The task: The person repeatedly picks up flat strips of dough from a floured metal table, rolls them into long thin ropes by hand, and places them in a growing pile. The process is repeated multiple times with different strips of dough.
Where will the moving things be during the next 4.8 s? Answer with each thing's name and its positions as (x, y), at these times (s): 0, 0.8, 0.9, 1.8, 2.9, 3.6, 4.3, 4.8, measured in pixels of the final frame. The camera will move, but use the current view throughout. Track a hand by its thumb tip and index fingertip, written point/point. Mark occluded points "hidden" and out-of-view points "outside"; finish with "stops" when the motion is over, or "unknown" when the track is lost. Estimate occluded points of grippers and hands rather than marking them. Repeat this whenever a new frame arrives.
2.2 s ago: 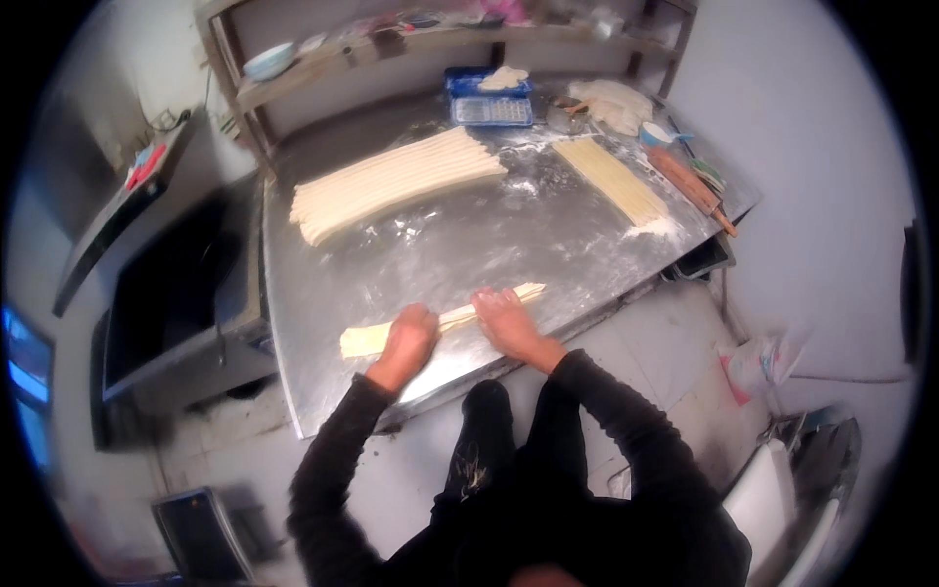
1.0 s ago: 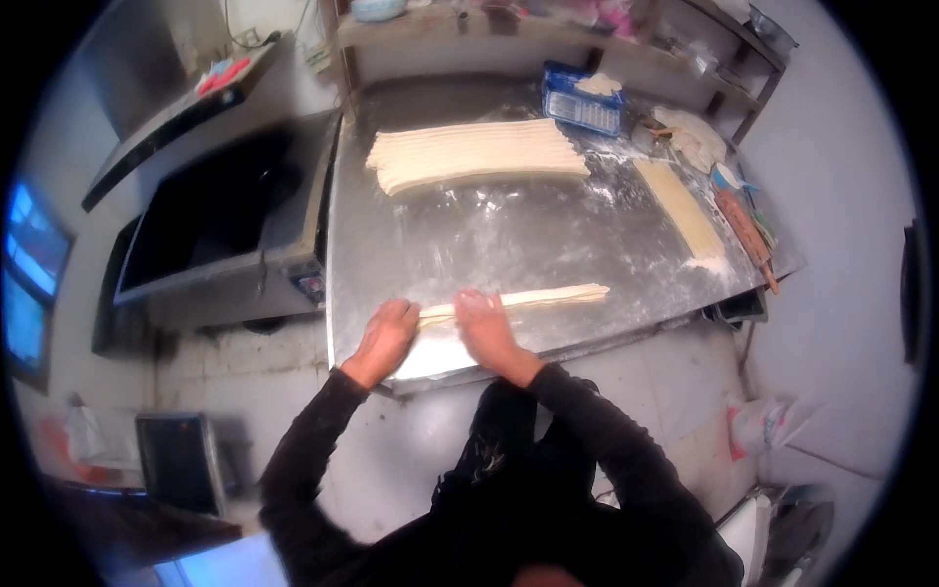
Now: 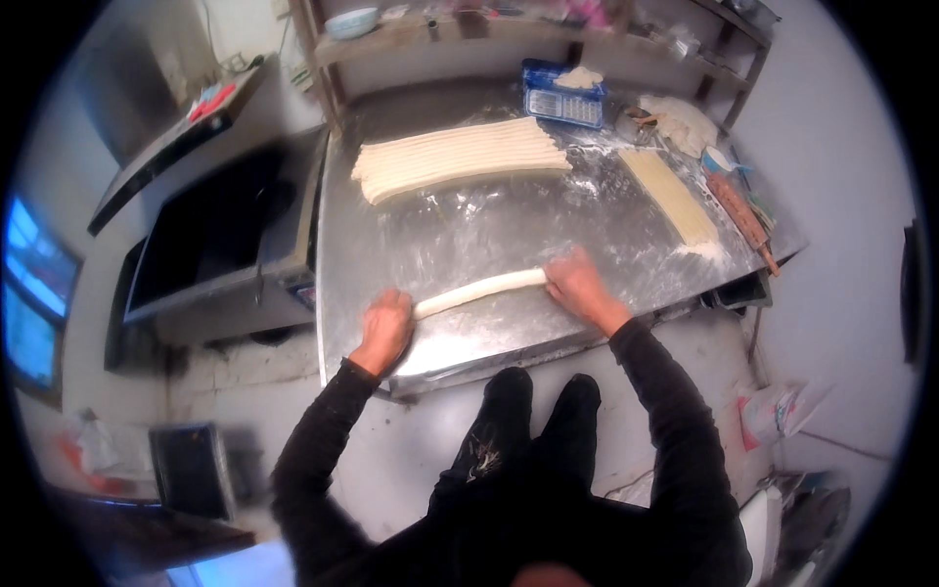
long dough strip: (480, 288) (464, 303) (459, 305) (474, 301) (496, 297) (493, 287) (473, 192) (468, 196)
left hand: (409, 320)/(405, 311) (391, 333)/(386, 319) (387, 337)/(382, 324) (389, 334)/(386, 321) (534, 293)/(530, 280) (389, 302)/(381, 294) (379, 220)/(366, 213) (458, 207)/(441, 175)
right hand: (549, 290)/(550, 276) (513, 301)/(511, 283) (468, 311)/(462, 291) (418, 326)/(405, 312) (588, 284)/(588, 276) (588, 260)/(591, 258) (570, 187)/(575, 181) (489, 202)/(489, 174)

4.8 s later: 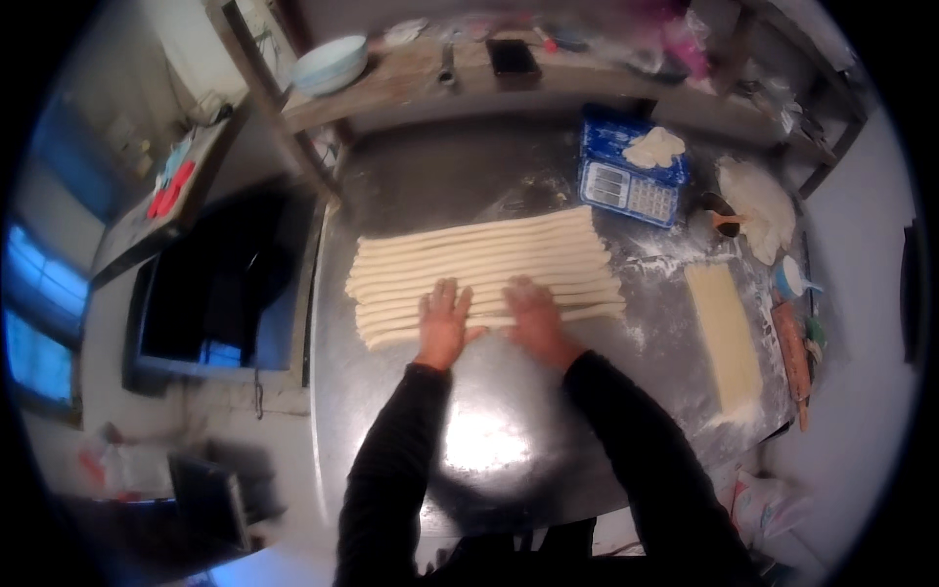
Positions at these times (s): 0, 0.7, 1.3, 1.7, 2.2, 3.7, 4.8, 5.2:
long dough strip: (489, 323) (508, 319) (500, 313) stops
long dough strip: (712, 342) (712, 342) (712, 342) (712, 342) (706, 344) (696, 394) (483, 474) (497, 486)
left hand: (476, 333)/(458, 290) (472, 344)/(462, 288) (605, 323)/(589, 274) (633, 311)/(622, 270) (682, 281)/(671, 273) (694, 383)/(697, 369) (548, 459)/(554, 445) (560, 482)/(562, 474)
right hand: (514, 329)/(519, 290) (616, 323)/(621, 281) (561, 226)/(560, 211) (614, 260)/(611, 253) (702, 291)/(695, 276) (690, 413)/(689, 402) (580, 460)/(571, 447) (584, 471)/(581, 460)

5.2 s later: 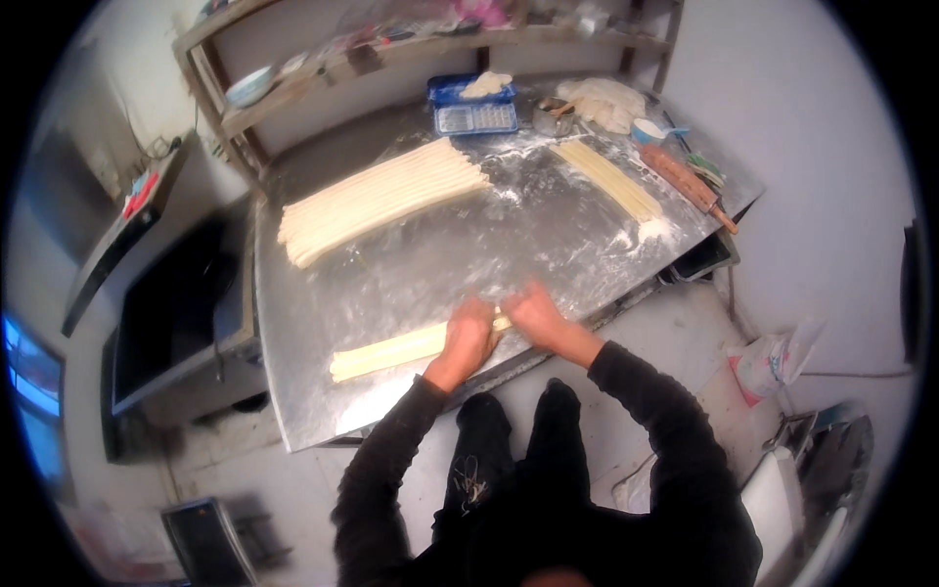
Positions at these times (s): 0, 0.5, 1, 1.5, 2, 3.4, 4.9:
long dough strip: (431, 340) (429, 343) (455, 334) (460, 333) (441, 338) (436, 340) (420, 339)
left hand: (496, 329)/(491, 315) (478, 342)/(477, 325) (491, 336)/(489, 316) (463, 349)/(460, 327) (423, 363)/(417, 348) (374, 364)/(371, 355) (358, 380)/(351, 370)
right hand: (517, 316)/(509, 308) (497, 339)/(485, 318) (538, 319)/(523, 301) (493, 337)/(480, 316) (458, 353)/(447, 327) (513, 313)/(510, 296) (395, 366)/(380, 355)

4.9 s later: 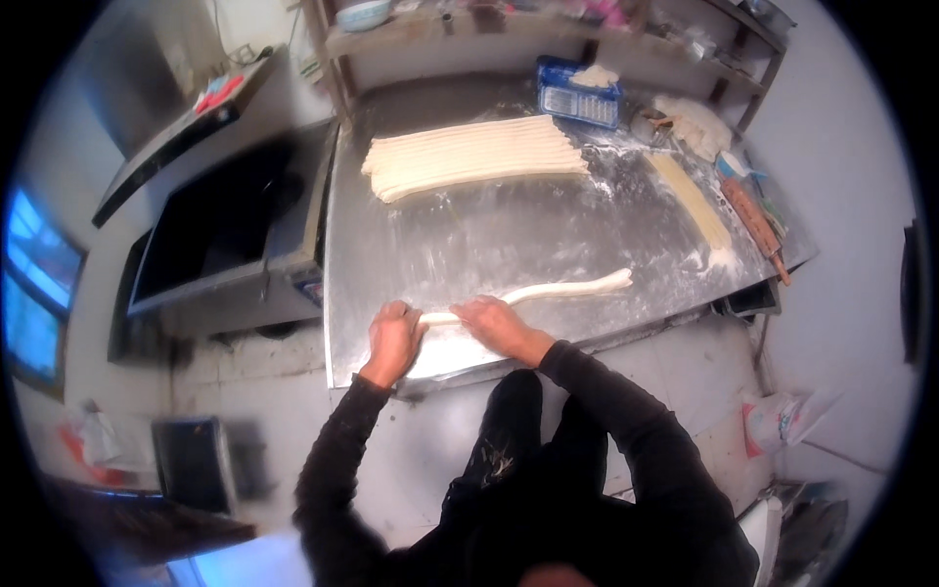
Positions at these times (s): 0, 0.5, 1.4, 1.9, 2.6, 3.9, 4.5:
long dough strip: (503, 301) (523, 300) (538, 295) (536, 296) (527, 298) (508, 191) (499, 195)
left hand: (423, 328)/(419, 316) (442, 323)/(438, 309) (610, 290)/(609, 281) (606, 292)/(605, 280) (461, 322)/(459, 310) (457, 215)/(443, 181) (474, 213)/(454, 175)
right hand: (465, 323)/(453, 308) (530, 308)/(527, 296) (627, 289)/(628, 281) (633, 282)/(637, 283) (488, 314)/(481, 297) (583, 199)/(583, 174) (583, 200)/(582, 174)

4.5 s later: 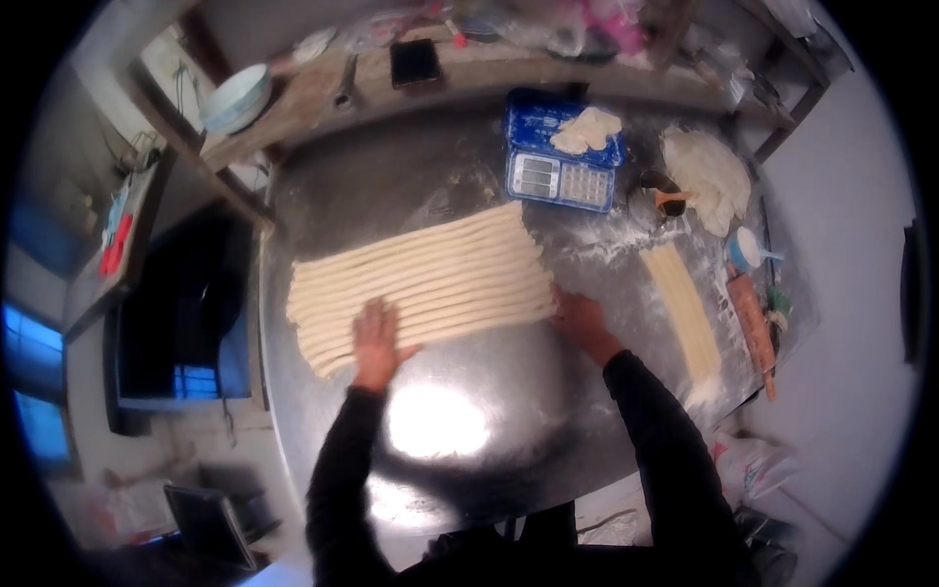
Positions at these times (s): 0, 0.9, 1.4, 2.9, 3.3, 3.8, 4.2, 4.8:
long dough strip: (681, 316) (681, 316) (667, 319) (717, 363) (596, 396) (488, 444) (460, 478) (446, 466)
left hand: (418, 350)/(392, 307) (573, 318)/(572, 282) (635, 259)/(625, 249) (711, 363)/(720, 351) (537, 381)/(538, 373) (393, 444)/(396, 438) (383, 471)/(376, 458) (501, 460)/(507, 448)
right hand: (551, 320)/(554, 282) (661, 346)/(673, 326) (688, 356)/(696, 340) (679, 335)/(668, 344) (620, 396)/(615, 392) (549, 432)/(540, 414) (517, 462)/(512, 445) (534, 457)/(530, 448)

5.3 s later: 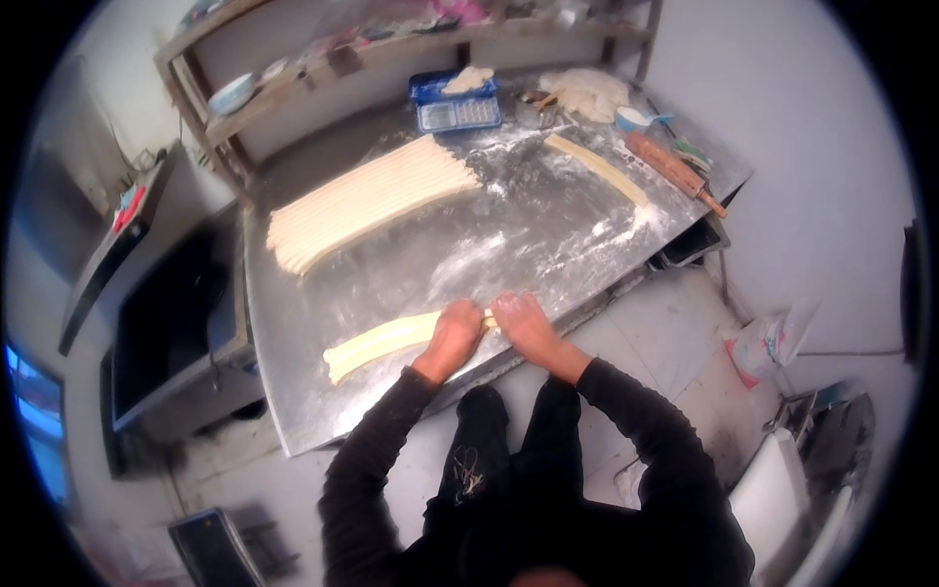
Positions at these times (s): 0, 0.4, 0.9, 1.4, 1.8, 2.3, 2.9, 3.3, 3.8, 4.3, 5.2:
long dough strip: (423, 327) (417, 330) (442, 326) (436, 329) (433, 332) (418, 342) (409, 346) (410, 345) (419, 328) (414, 333) (408, 339)
left hand: (482, 331)/(479, 317) (467, 334)/(466, 322) (482, 329)/(481, 314) (454, 343)/(454, 325) (430, 349)/(427, 335) (384, 368)/(382, 353) (342, 385)/(340, 370) (354, 376)/(346, 370) (380, 357)/(371, 351) (361, 369)/(356, 354) (341, 381)/(336, 369)
right hand: (505, 328)/(495, 307) (489, 333)/(476, 311) (525, 320)/(509, 295) (500, 325)/(487, 300) (467, 336)/(451, 312) (441, 351)/(427, 330) (384, 374)/(372, 350) (427, 356)/(421, 333) (472, 318)/(466, 304) (459, 329)/(453, 310) (407, 345)/(400, 333)

